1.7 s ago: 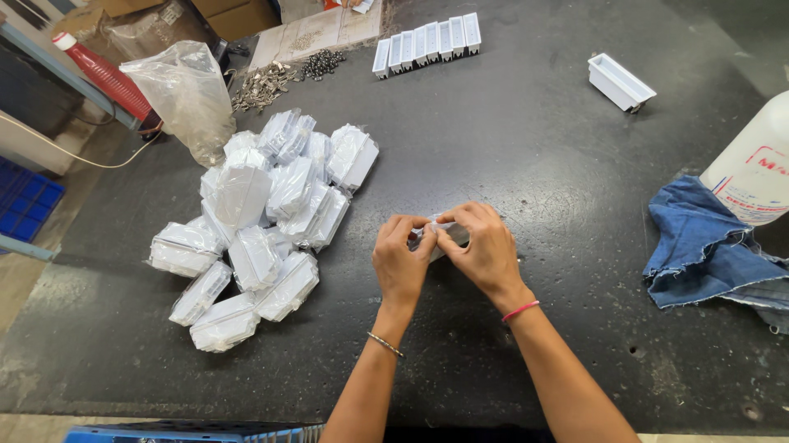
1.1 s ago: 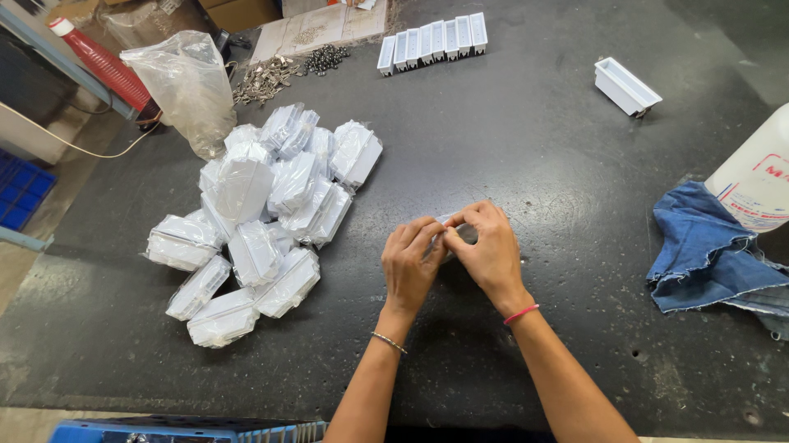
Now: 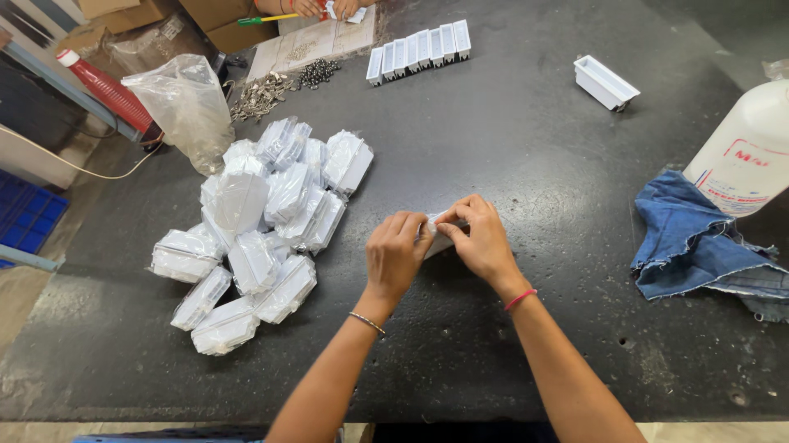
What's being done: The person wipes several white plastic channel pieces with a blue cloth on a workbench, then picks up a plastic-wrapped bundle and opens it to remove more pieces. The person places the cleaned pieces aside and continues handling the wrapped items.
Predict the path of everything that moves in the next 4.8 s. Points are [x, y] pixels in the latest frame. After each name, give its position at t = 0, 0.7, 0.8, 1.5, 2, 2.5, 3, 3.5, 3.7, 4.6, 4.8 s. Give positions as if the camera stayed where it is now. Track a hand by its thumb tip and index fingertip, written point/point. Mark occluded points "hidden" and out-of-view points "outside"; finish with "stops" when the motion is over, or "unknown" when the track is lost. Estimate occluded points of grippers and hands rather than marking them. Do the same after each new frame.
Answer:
left hand: [427, 223]/[423, 221] [425, 229]/[421, 221] [425, 227]/[421, 221] [427, 228]/[422, 223] [425, 229]/[424, 223] [424, 227]/[420, 225] [413, 222]/[410, 219] [416, 230]/[413, 225] [414, 230]/[411, 226] [426, 231]/[418, 223] [431, 239]/[418, 229]

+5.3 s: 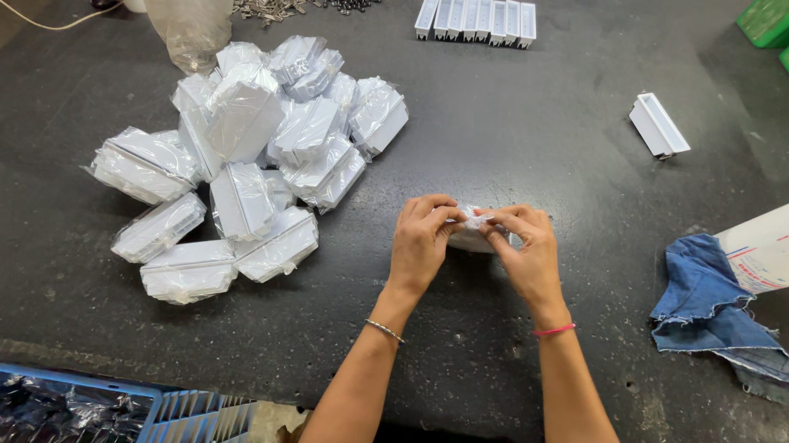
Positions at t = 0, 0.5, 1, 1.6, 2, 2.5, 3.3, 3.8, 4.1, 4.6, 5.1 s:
left hand: [459, 224]/[460, 217] [451, 214]/[452, 213] [443, 209]/[448, 209] [456, 216]/[455, 214] [460, 224]/[464, 216] [457, 223]/[457, 223] [454, 218]/[454, 214] [458, 219]/[455, 216] [459, 221]/[459, 217] [451, 212]/[450, 215] [436, 205]/[439, 207]
right hand: [482, 230]/[481, 214] [488, 220]/[489, 220] [489, 220]/[489, 220] [486, 223]/[488, 222] [482, 230]/[485, 226] [486, 237]/[483, 232] [476, 231]/[482, 218] [478, 232]/[480, 227] [493, 223]/[494, 218] [495, 221]/[498, 222] [512, 211]/[508, 213]

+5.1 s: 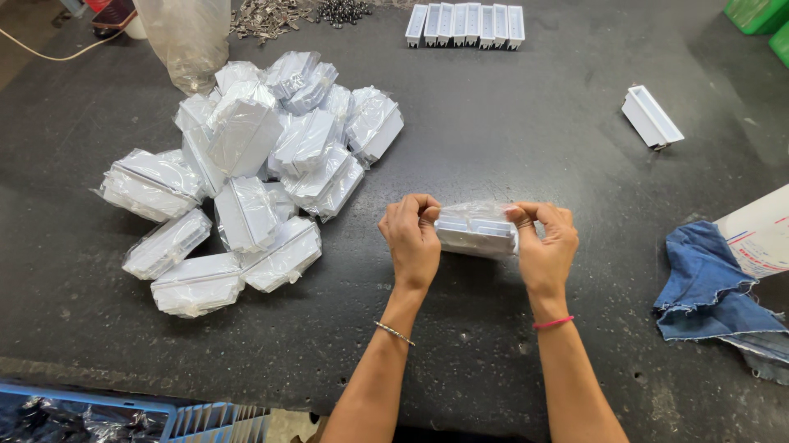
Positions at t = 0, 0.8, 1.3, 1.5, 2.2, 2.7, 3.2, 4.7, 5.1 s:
clear plastic wrapper bag: [475, 230] [469, 229] [461, 226] [455, 227] [452, 226] [485, 222] [479, 239] [482, 242] [472, 232]
white plastic channel piece: hidden hidden hidden hidden hidden [487, 228] [480, 246] [509, 254] [569, 244]
white plastic channel piece: hidden hidden hidden hidden hidden [464, 225] [452, 240] [456, 256] [442, 248]
left hand: [435, 206]/[438, 208] [455, 205]/[452, 200] [446, 205]/[449, 198] [447, 208]/[452, 199] [399, 187]/[416, 185] [459, 209]/[462, 200] [458, 211]/[458, 203] [431, 211]/[432, 214] [416, 203]/[418, 209]
right hand: [510, 208]/[507, 210] [494, 234]/[490, 229] [503, 223]/[485, 213] [477, 218]/[458, 205] [464, 238]/[451, 209] [486, 224]/[488, 206] [476, 245]/[480, 213] [515, 251]/[525, 223] [565, 248]/[608, 228]

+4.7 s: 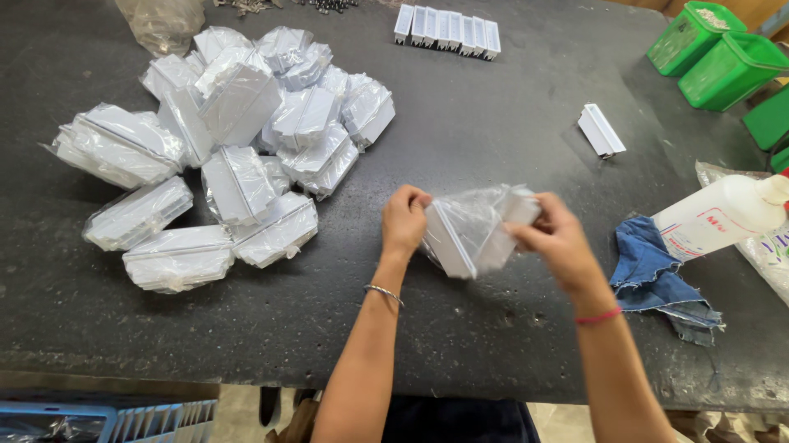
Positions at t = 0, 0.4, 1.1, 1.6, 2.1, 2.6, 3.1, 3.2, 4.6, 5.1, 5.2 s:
clear plastic wrapper bag: [475, 224] [463, 216] [466, 232] [480, 230] [482, 236] [474, 228] [438, 213] [440, 215] hidden hidden hidden
white plastic channel piece: [508, 230] [550, 226] [536, 231] stops
white plastic channel piece: [446, 239] [433, 230] [444, 238] [456, 238] [464, 247] [479, 243] [511, 245] [505, 248] [509, 241] stops
left hand: [425, 194]/[424, 198] [412, 185]/[412, 193] [439, 188]/[439, 197] [445, 193]/[443, 201] [470, 206]/[462, 208] [436, 193]/[447, 196] [380, 176]/[386, 192] [385, 177]/[390, 192] [241, 167]/[228, 162] unknown
right hand: [509, 230]/[516, 207] [543, 232]/[579, 215] [488, 234]/[482, 225] [495, 249]/[483, 214] [466, 244]/[478, 218] [477, 250]/[485, 223] [509, 230]/[522, 208] [494, 233]/[510, 210] outside outside/[657, 422] outside/[630, 426]

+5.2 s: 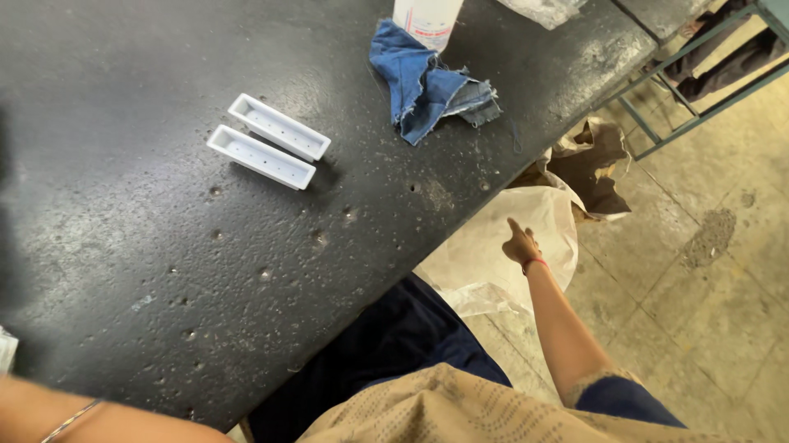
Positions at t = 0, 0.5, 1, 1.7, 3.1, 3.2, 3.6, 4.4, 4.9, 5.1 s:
white plastic channel piece: [279, 128] [279, 128] [269, 116] [296, 51] [301, 36] stops
white plastic channel piece: [260, 158] [260, 158] [256, 143] [282, 70] [285, 61] stops
plastic-wrapped bundle of white pieces: hidden [26, 157] [60, 155] [135, 142] [175, 151] [175, 153] [215, 163] [198, 169] [190, 166] [188, 165]
right hand: [499, 238]/[502, 207] [569, 122]/[567, 111] [276, 162]/[266, 113] [295, 85]/[287, 45] [190, 144]/[184, 128] [192, 145]/[190, 129] [194, 146]/[188, 125] [197, 145]/[199, 141] [198, 128]/[177, 125] [200, 138]/[178, 131]

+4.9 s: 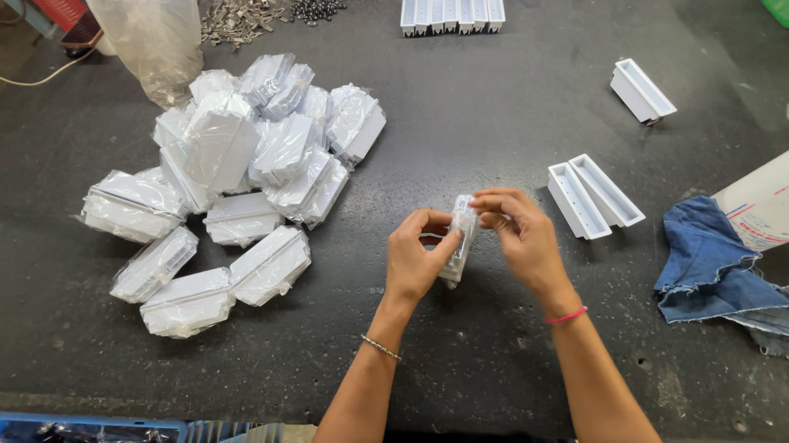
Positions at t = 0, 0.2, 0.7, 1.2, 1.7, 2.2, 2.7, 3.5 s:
plastic-wrapped bundle of white pieces: [459, 240] [459, 239] [462, 234] [463, 233] [456, 237] [435, 238] [439, 237] [463, 235]
left hand: [458, 230]/[452, 223] [456, 229]/[453, 222] [452, 228]/[449, 223] [452, 227]/[446, 222] [447, 223]/[445, 217] [410, 207]/[410, 208] [420, 206]/[420, 214] [451, 221]/[451, 215]
right hand: [482, 218]/[471, 209] [477, 224]/[468, 212] [479, 227]/[470, 214] [478, 229]/[476, 223] [470, 237]/[472, 228] [458, 257]/[462, 248] [450, 255]/[451, 246] [484, 216]/[484, 218]

